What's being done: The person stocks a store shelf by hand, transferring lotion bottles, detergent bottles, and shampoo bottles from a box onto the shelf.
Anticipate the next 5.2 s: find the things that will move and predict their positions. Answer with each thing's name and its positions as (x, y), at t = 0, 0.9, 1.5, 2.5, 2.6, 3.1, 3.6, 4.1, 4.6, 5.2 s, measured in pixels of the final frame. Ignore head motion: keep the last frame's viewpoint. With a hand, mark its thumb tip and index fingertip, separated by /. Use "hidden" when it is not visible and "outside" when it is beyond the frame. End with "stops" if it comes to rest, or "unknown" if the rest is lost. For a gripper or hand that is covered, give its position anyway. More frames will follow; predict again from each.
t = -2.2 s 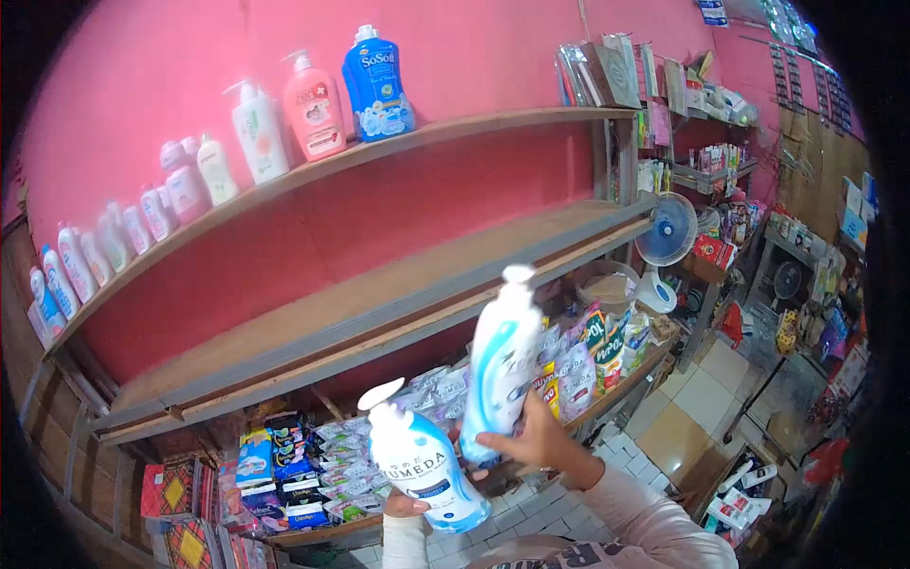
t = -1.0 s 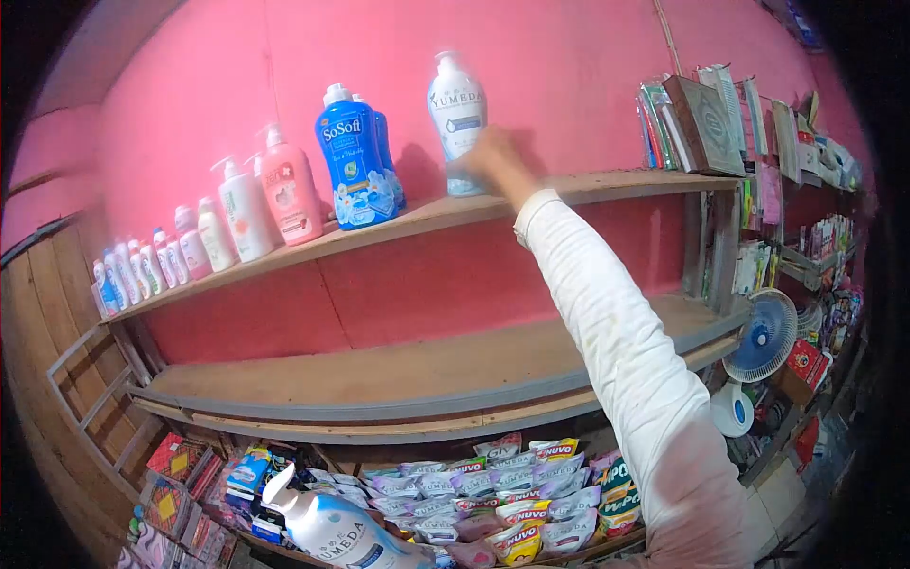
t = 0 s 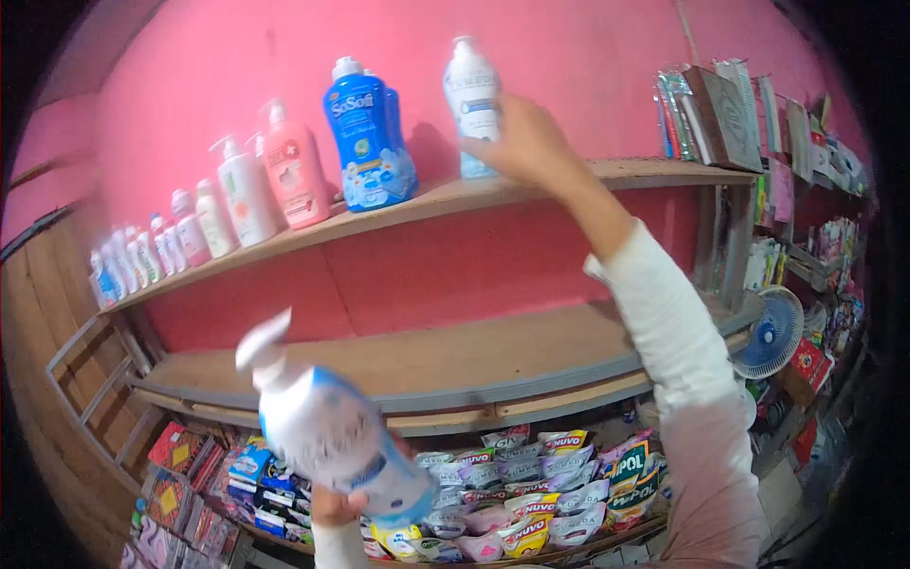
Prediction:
white and blue Yumeda pump bottle: (341, 438) (492, 36) (473, 102) (478, 107) (479, 108) (477, 109) (437, 121) stops
left hand: (367, 499)/(370, 412) (507, 49)/(484, 55) (495, 126)/(477, 119) (499, 157)/(467, 149) (500, 156)/(469, 149) (498, 158)/(465, 146) (351, 483)/(321, 452) outside unknown
right hand: (461, 151)/(494, 122) (485, 123)/(513, 90) (482, 162)/(499, 136) (513, 157)/(504, 155) (516, 155)/(510, 155) (545, 129)/(533, 123) (344, 518)/(316, 465) outside outside unknown

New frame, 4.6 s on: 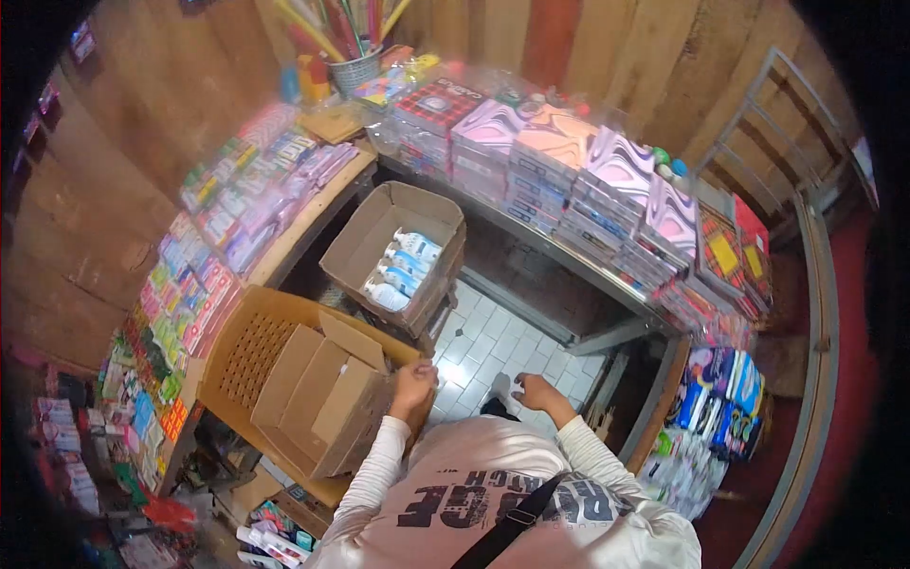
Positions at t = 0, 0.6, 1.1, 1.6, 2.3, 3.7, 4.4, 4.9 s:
white and blue Yumeda pump bottle: (387, 296) (387, 296) (389, 298) (394, 279) (431, 208) (605, 421) hidden hidden
white and blue Yumeda pump bottle: (398, 279) (398, 279) (398, 279) (398, 279) (406, 285) (550, 295) (681, 535) outside
left hand: (433, 370)/(430, 364) (400, 277)/(391, 285) (395, 283)/(380, 286) (411, 280)/(400, 278) (415, 275)/(405, 281) (550, 301)/(554, 297) (677, 545)/(684, 534) outside
right hand: (514, 395)/(518, 381) (482, 282)/(480, 277) (444, 231)/(441, 229) (425, 233)/(423, 229) (431, 221)/(427, 220) (567, 430)/(596, 411) outside unknown

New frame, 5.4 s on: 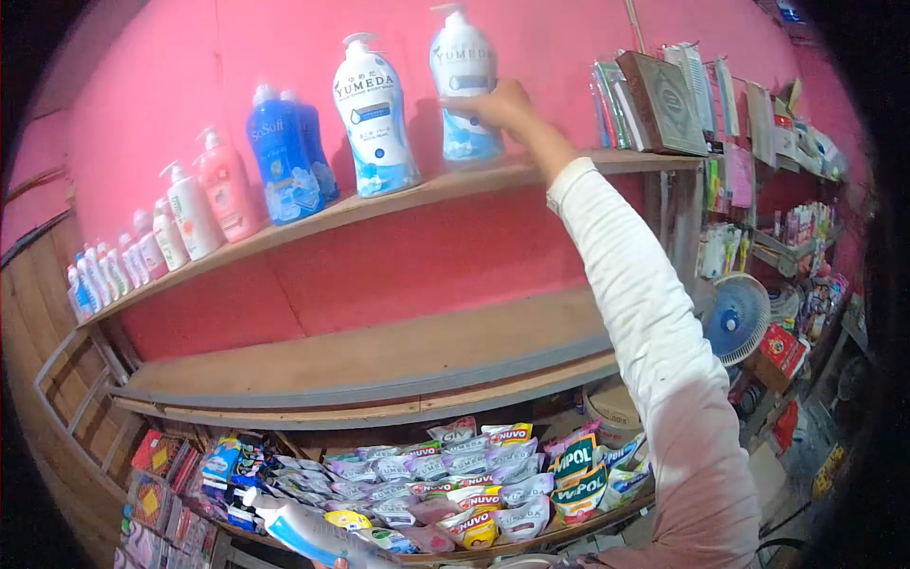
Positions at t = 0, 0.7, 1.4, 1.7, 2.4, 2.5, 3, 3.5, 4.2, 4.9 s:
white and blue Yumeda pump bottle: (465, 88) (459, 104) (481, 99) (481, 99) hidden hidden hidden hidden hidden hidden
white and blue Yumeda pump bottle: (316, 536) (289, 527) (303, 403) (431, 114) (463, 94) (462, 94) (466, 95) (463, 97) (463, 101) hidden
left hand: (334, 556)/(318, 539) (316, 552)/(294, 529) (354, 452)/(270, 407) (496, 136)/(399, 105) (507, 103)/(434, 96) (505, 117)/(439, 105) (508, 148)/(459, 128) (505, 150)/(456, 130) (476, 237)/(420, 192) outside
right hand: (443, 105)/(468, 100) (443, 122)/(472, 113) (474, 134)/(500, 99) (513, 193)/(486, 150) (508, 157)/(497, 132) (516, 154)/(502, 134) (493, 142)/(491, 136) (490, 145)/(489, 144) (516, 125)/(526, 99) outside

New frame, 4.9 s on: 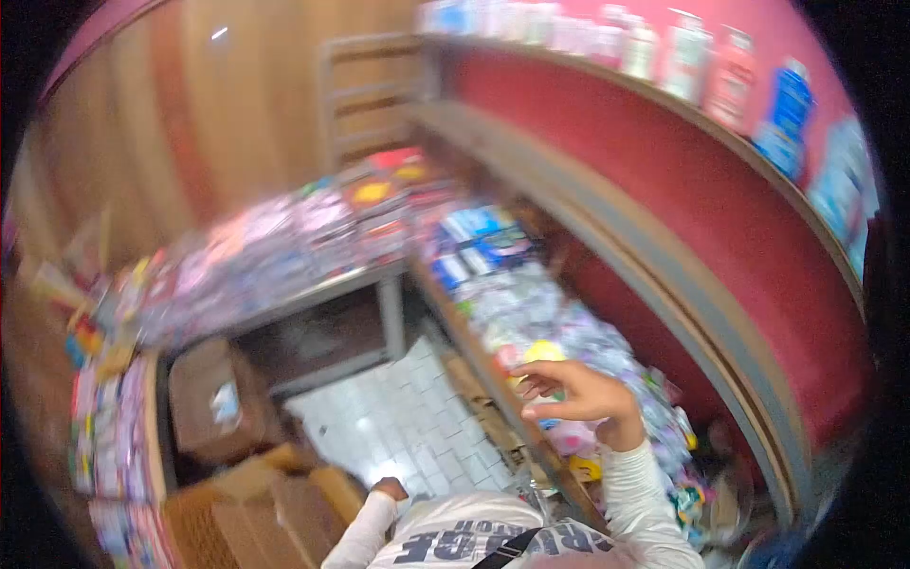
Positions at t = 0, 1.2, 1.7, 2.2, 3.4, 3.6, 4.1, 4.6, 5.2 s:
white and blue Yumeda pump bottle: (225, 410) (225, 410) (225, 410) (241, 405) (194, 323) (200, 322) (224, 303) (319, 306) (604, 474)
white and blue Yumeda pump bottle: (225, 394) (225, 394) (225, 394) (225, 394) (248, 400) (251, 400) (230, 413) (230, 328) (490, 341)
left hand: (408, 497)/(396, 490) (249, 400)/(247, 398) (238, 400)/(244, 410) (249, 398)/(251, 412) (247, 385)/(251, 396) (249, 377)/(253, 387) (230, 399)/(225, 413) (244, 327)/(223, 323) (492, 365)/(485, 324)
right hand: (527, 420)/(518, 379) (412, 381)/(423, 373) (318, 365)/(323, 360) (261, 346)/(263, 340) (209, 345)/(209, 338) (212, 342)/(215, 335) (230, 330)/(235, 321) (312, 336)/(326, 317) (577, 470)/(601, 471)

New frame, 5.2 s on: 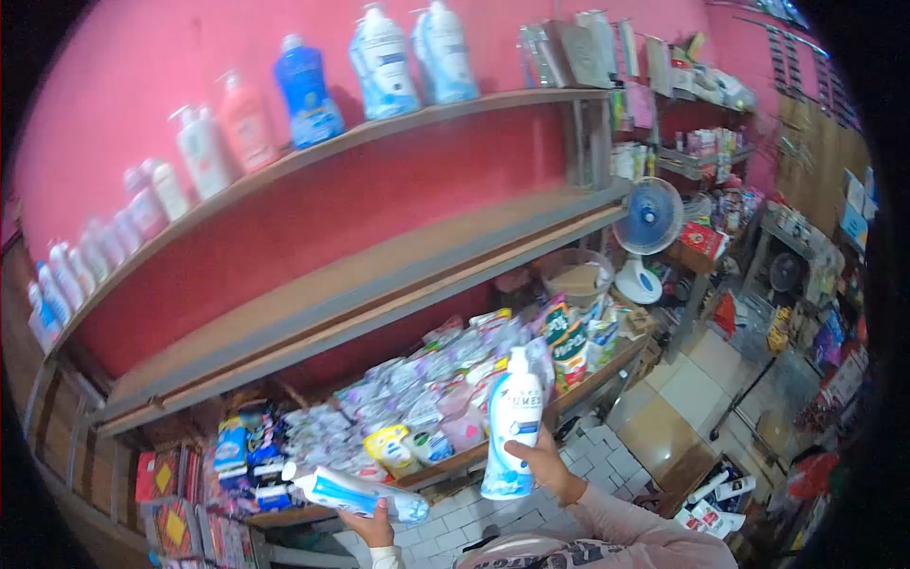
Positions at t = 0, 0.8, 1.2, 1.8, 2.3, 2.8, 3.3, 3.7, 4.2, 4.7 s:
white and blue Yumeda pump bottle: (513, 425) (564, 61) (507, 41) (494, 53) (521, 50) hidden hidden hidden hidden hidden
white and blue Yumeda pump bottle: (355, 494) (418, 385) (448, 402) (466, 336) (518, 86) (519, 38) (509, 46) stops
left hand: (381, 500)/(337, 493) (448, 391)/(395, 388) (484, 404)/(433, 418) (496, 339)/(433, 353) (559, 100)/(519, 75) (550, 48)/(511, 37) (543, 61)/(506, 58) (540, 68)/(511, 71) (539, 83)/(514, 71) (492, 433)/(481, 438)
right hand: (502, 446)/(509, 421) (554, 66)/(565, 56) (501, 46)/(507, 40) (487, 60)/(494, 56) (533, 64)/(527, 52) (547, 79)/(540, 61) (537, 85)/(530, 68) (532, 87)/(527, 69) (536, 77)/(537, 59) (553, 102)/(548, 87)

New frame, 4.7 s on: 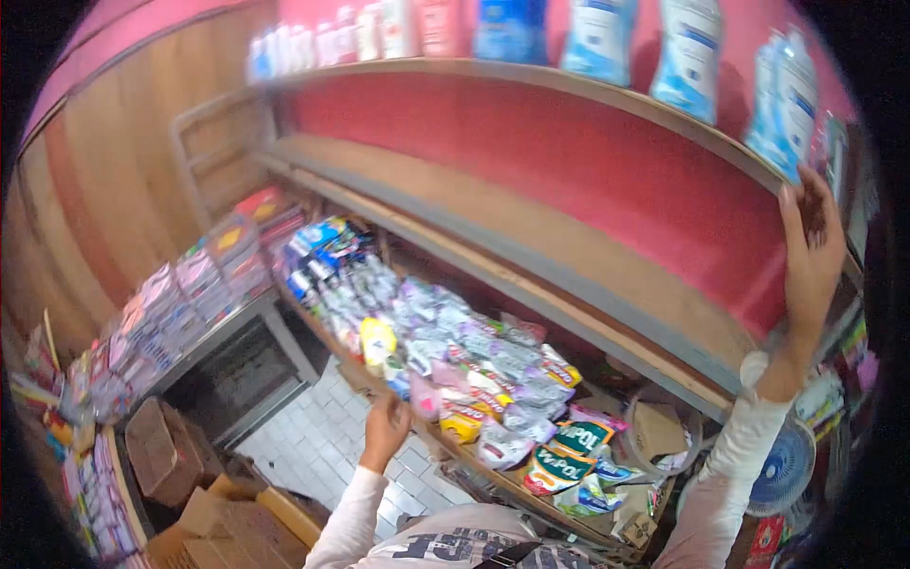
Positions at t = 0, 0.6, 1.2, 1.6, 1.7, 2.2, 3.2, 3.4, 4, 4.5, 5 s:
left hand: (405, 419)/(397, 411) (338, 537)/(333, 540) outside outside outside outside outside outside outside outside outside
right hand: (785, 195)/(794, 170) (352, 466)/(353, 447) (360, 473)/(357, 461) (326, 471)/(327, 462) (324, 482)/(325, 473) (327, 562)/(323, 558) outside outside outside outside outside

